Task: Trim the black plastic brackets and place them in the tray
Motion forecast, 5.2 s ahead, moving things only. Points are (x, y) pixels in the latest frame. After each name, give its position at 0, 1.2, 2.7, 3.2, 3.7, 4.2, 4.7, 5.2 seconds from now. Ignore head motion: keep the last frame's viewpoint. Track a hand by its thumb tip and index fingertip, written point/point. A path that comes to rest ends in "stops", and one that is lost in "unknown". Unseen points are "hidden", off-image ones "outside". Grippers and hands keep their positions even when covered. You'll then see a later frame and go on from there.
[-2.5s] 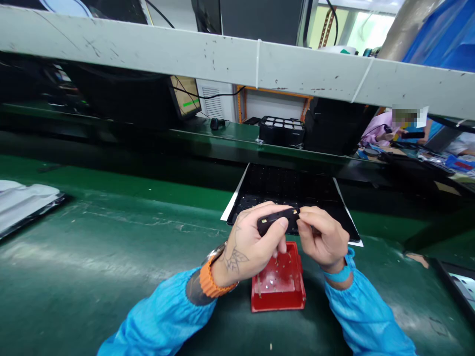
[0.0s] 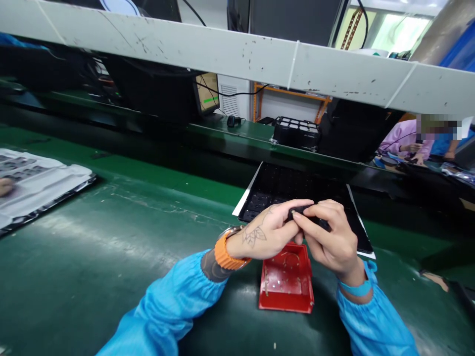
black plastic bracket: (306, 217) (302, 215) (306, 216) (295, 210) (293, 213) (305, 217) (295, 208) (295, 211)
left hand: (303, 225)/(316, 204) (301, 228)/(316, 205) (306, 210)/(308, 204) unknown
right hand: (306, 225)/(291, 218) (301, 227)/(289, 221) (313, 208)/(308, 210) (297, 207)/(303, 206) (303, 209)/(304, 208) (314, 209)/(309, 211) (317, 211)/(304, 207) (313, 216)/(301, 203)

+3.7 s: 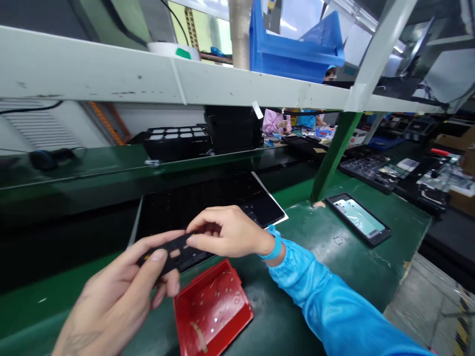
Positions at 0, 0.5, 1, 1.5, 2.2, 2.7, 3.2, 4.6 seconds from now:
black plastic bracket: (172, 254) (185, 250) (160, 253) (157, 259) (171, 257) (174, 258) (174, 254) (184, 257)
left hand: (166, 243)/(177, 234) (169, 242)/(192, 231) (165, 246)/(179, 228) (165, 253)/(178, 227) (166, 259)/(179, 234) (168, 256)/(179, 231) (167, 281)/(183, 225) (169, 245)/(178, 244)
right hand: (182, 241)/(184, 239) (192, 233)/(191, 238) (188, 238)/(170, 244) (185, 247)/(153, 247) (195, 244)/(185, 232) (187, 251)/(165, 252) (176, 269)/(143, 272) (178, 257)/(188, 260)

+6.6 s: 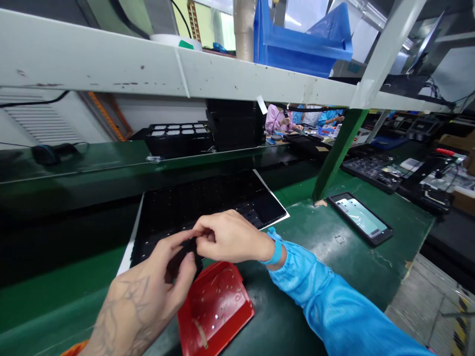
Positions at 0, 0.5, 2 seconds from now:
left hand: (187, 249)/(192, 231) (180, 250)/(189, 227) (180, 257)/(190, 226)
right hand: (199, 241)/(194, 245) (195, 243)/(195, 245) (201, 246)/(201, 252)

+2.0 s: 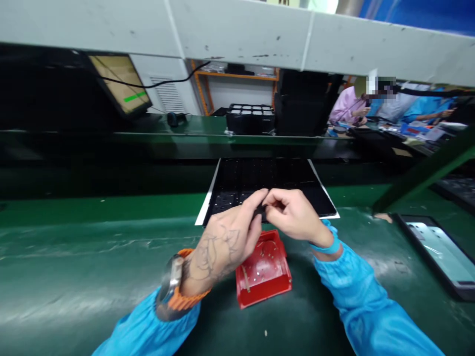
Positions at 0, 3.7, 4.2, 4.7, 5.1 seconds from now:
black plastic bracket: (260, 211) hidden hidden (245, 205) (248, 199)

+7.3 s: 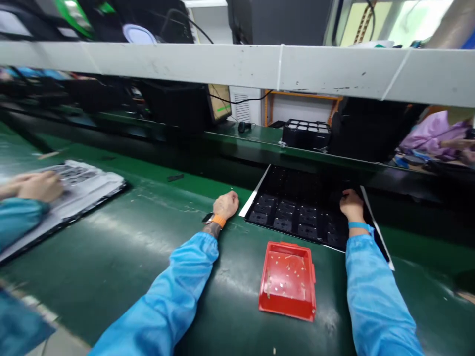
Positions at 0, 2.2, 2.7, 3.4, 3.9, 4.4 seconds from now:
black plastic bracket: (176, 177) (177, 184) (167, 177) (304, 190) (299, 195) (294, 197)
left hand: (241, 199)/(235, 195) (194, 183)/(187, 180) (199, 172)/(193, 169) (311, 199)/(315, 192) (307, 202)/(316, 194) (305, 204)/(317, 198)

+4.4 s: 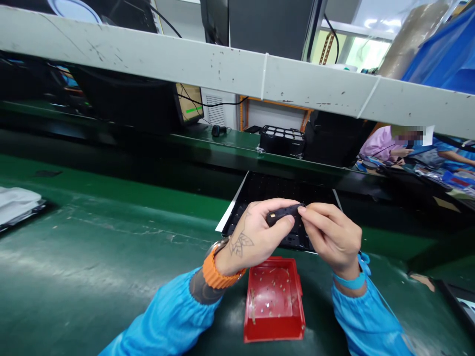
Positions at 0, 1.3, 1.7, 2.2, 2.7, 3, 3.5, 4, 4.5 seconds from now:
black plastic bracket: (284, 214) (286, 221) (286, 220) (282, 216) (276, 212) (281, 221) (283, 226) (284, 229) (299, 234)
left hand: (293, 218)/(303, 210) (295, 225)/(308, 217) (297, 225)/(308, 216) (291, 220)/(302, 211) (283, 213)/(293, 203) (287, 222)/(298, 213) (290, 228)/(305, 222) (289, 228)/(301, 222) (307, 240)/(302, 221)
right hand: (307, 217)/(293, 212) (309, 225)/(297, 224) (310, 225)/(298, 227) (306, 228)/(295, 232) (309, 231)/(294, 218) (316, 252)/(298, 255) (318, 252)/(298, 244) (315, 261)/(296, 257) (310, 229)/(309, 228)

